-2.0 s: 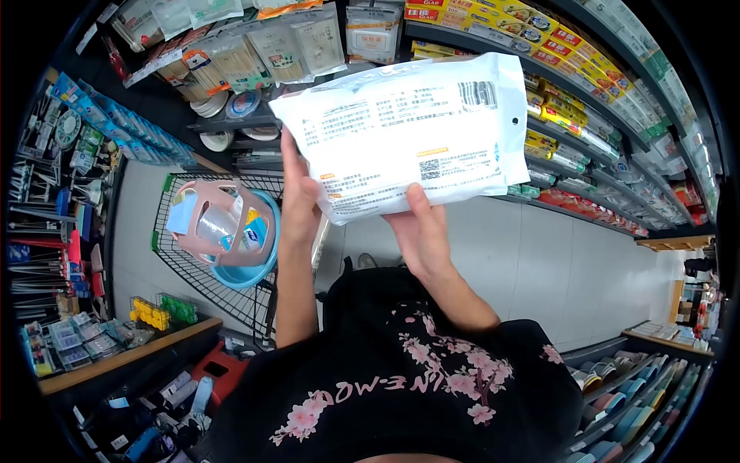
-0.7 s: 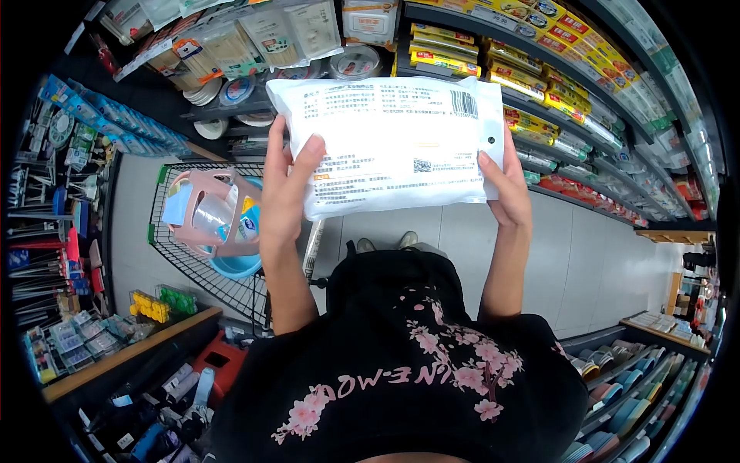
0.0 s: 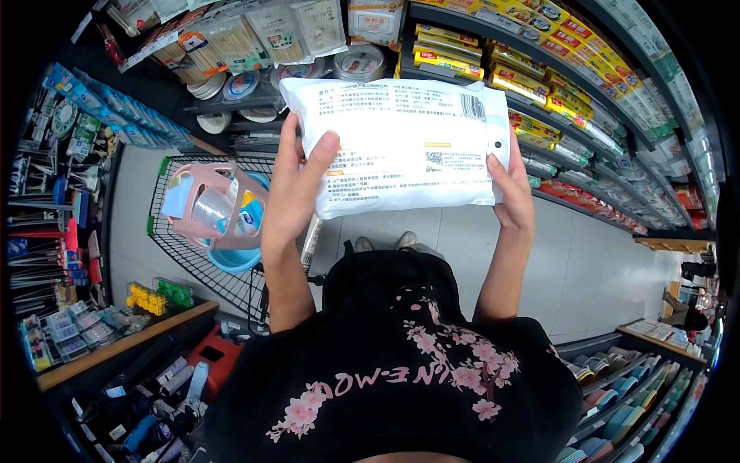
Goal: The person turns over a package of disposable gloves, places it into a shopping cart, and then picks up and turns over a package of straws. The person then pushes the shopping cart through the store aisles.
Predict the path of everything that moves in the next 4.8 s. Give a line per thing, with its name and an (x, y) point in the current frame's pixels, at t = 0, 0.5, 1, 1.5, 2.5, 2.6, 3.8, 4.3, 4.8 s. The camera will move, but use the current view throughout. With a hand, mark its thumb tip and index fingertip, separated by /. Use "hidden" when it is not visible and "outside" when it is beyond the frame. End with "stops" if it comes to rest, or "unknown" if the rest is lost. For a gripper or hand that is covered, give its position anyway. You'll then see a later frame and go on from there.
white package of disposable gloves: (399, 146) (395, 152) (395, 151) (396, 148) (369, 159) (366, 160) (320, 171) (315, 168) (332, 172)
left hand: (334, 131)/(316, 110) (306, 143)/(299, 118) (299, 146)/(298, 120) (301, 145)/(299, 121) (309, 162)/(285, 131) (305, 164)/(285, 131) (250, 178)/(252, 156) (244, 174)/(247, 152) (260, 179)/(258, 151)

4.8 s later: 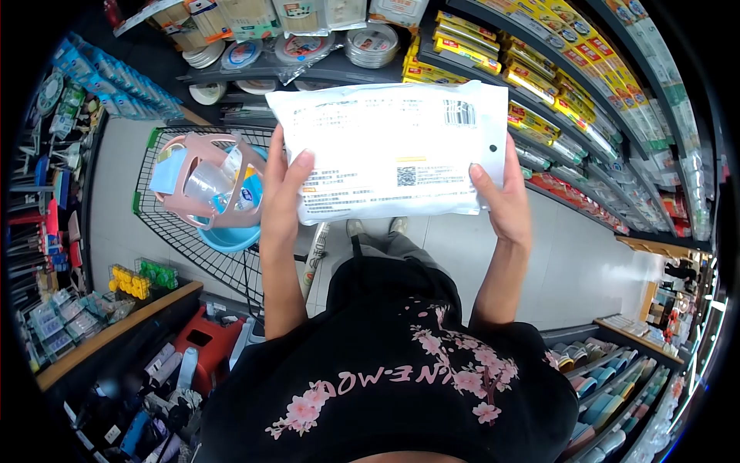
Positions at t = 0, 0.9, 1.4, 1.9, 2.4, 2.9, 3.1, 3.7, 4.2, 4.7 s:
white package of disposable gloves: (391, 152) (466, 251) (461, 317) (394, 347) (234, 342) (186, 323) (179, 320) (153, 239) (200, 169) (215, 172)
left hand: (311, 151)/(296, 120) (426, 276)/(395, 224) (434, 364)/(402, 321) (351, 400)/(317, 357) (192, 369)/(180, 329) (155, 330)/(153, 302) (149, 329)/(148, 306) (124, 243)/(127, 230) (173, 170)/(176, 161) (194, 160)/(192, 147)
right hand: (473, 166)/(490, 125) (533, 252)/(537, 210) (523, 296)/(525, 255) (471, 320)/(469, 267) (287, 351)/(293, 295) (207, 338)/(219, 307) (200, 331)/(210, 302) (174, 244)/(188, 222) (230, 171)/(245, 160) (227, 173)/(249, 174)

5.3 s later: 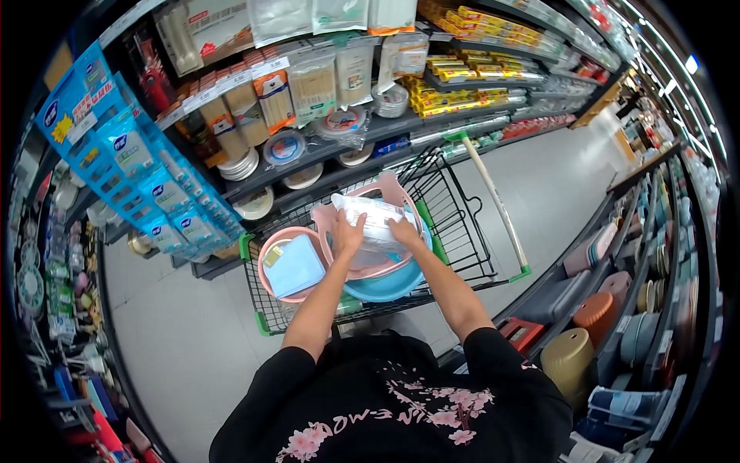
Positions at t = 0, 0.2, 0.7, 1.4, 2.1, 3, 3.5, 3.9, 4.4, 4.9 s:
left hand: (369, 216)/(345, 207) (364, 213)/(343, 206) (388, 258)/(373, 242) (508, 281)/(500, 246) (552, 285)/(530, 236) (535, 249)/(517, 205) (519, 245)/(505, 198) (540, 242)/(528, 199) (581, 234)/(564, 201) (589, 224)/(574, 205)
right hand: (390, 220)/(404, 221) (387, 225)/(402, 224) (415, 264)/(412, 259) (506, 283)/(501, 250) (558, 284)/(535, 235) (542, 249)/(526, 205) (525, 245)/(509, 199) (546, 240)/(534, 200) (582, 233)/(567, 201) (587, 224)/(575, 205)

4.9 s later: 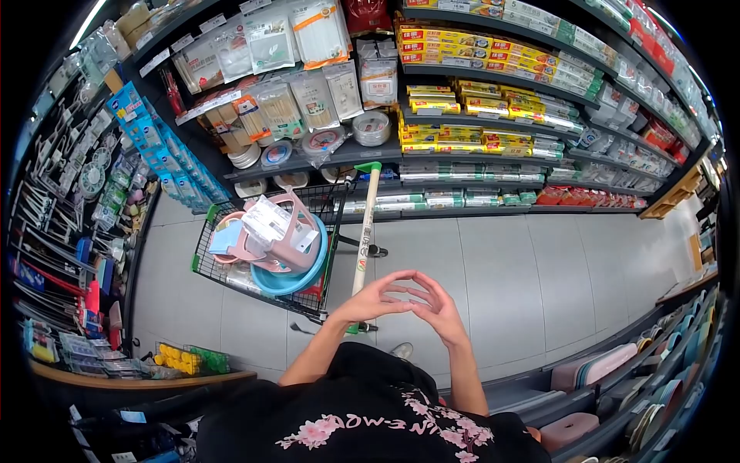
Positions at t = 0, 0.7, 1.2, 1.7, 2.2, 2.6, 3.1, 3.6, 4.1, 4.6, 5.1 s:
black wire shopping cart with green trim: (279, 255) (279, 255) (282, 252) (295, 263) (299, 262) (306, 277) (308, 307) (306, 317) (298, 299) (209, 143) (209, 143)
left hand: (411, 307)/(416, 272) (407, 264)/(405, 241) (380, 224)/(370, 210) (377, 235)/(366, 236) (386, 270)/(374, 301) (402, 285)/(389, 315) (405, 319)/(394, 346) (372, 351)/(391, 368) (364, 294)/(377, 315) (336, 107)/(335, 114) (321, 49)/(302, 48)
right hand: (414, 307)/(420, 273) (413, 265)/(410, 247) (416, 225)/(414, 215) (390, 210)/(376, 195) (391, 236)/(388, 232) (403, 248)/(402, 245) (404, 280)/(404, 276) (407, 300)/(395, 302) (379, 222)/(373, 224) (365, 97)/(361, 97) (342, 41)/(350, 27)

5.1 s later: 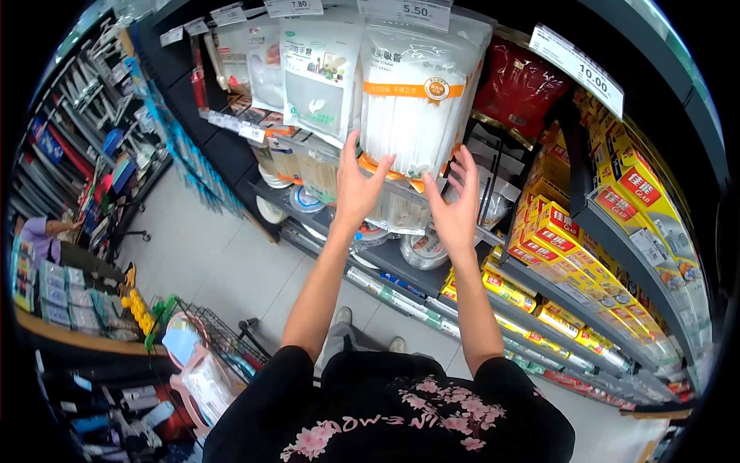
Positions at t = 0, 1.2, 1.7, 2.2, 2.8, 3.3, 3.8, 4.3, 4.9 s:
white and orange package of straws: (412, 106) (400, 123) (388, 129) (356, 183) (355, 174) (395, 208) (364, 272) (435, 289) (464, 278)
left hand: (391, 159)/(359, 132) (357, 149)/(367, 131) (332, 172)/(349, 148) (313, 223)/(327, 195) (311, 210)/(314, 163) (359, 254)/(352, 211) (295, 316)/(352, 280) (372, 322)/(397, 302) (437, 331)/(431, 302)
right hand: (431, 177)/(466, 148) (392, 151)/(420, 141) (373, 175)/(410, 158) (345, 229)/(376, 210) (351, 221)/(381, 203) (410, 277)/(411, 241) (422, 328)/(426, 297) (462, 334)/(464, 306) (476, 333)/(486, 300)

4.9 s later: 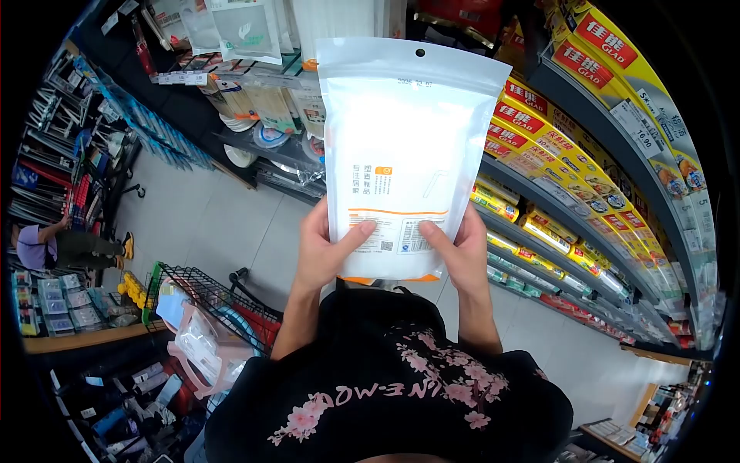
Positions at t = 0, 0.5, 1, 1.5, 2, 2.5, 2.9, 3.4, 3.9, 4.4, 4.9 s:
white and orange package of straws: (402, 162) (331, 150) (331, 133) (330, 132) (314, 140) (403, 204) (356, 294) (268, 388) (245, 413) (220, 409) (191, 367)
left hand: (374, 225)/(366, 193) (318, 220)/(305, 191) (300, 220)/(288, 169) (281, 148)/(287, 130) (282, 166)/(293, 159) (377, 238)/(377, 225) (353, 332)/(343, 316) (284, 414)/(275, 401) (261, 429)/(259, 421) (235, 422)/(233, 419) (206, 376)/(203, 384)
right hand: (425, 225)/(435, 188) (377, 199)/(412, 157) (297, 219)/(329, 159) (324, 164)/(340, 144) (326, 182)/(336, 161) (433, 240)/(430, 216) (402, 308)/(387, 287) (297, 384)/(286, 369) (253, 404)/(246, 393) (215, 396)/(209, 388) (184, 355)/(181, 348)

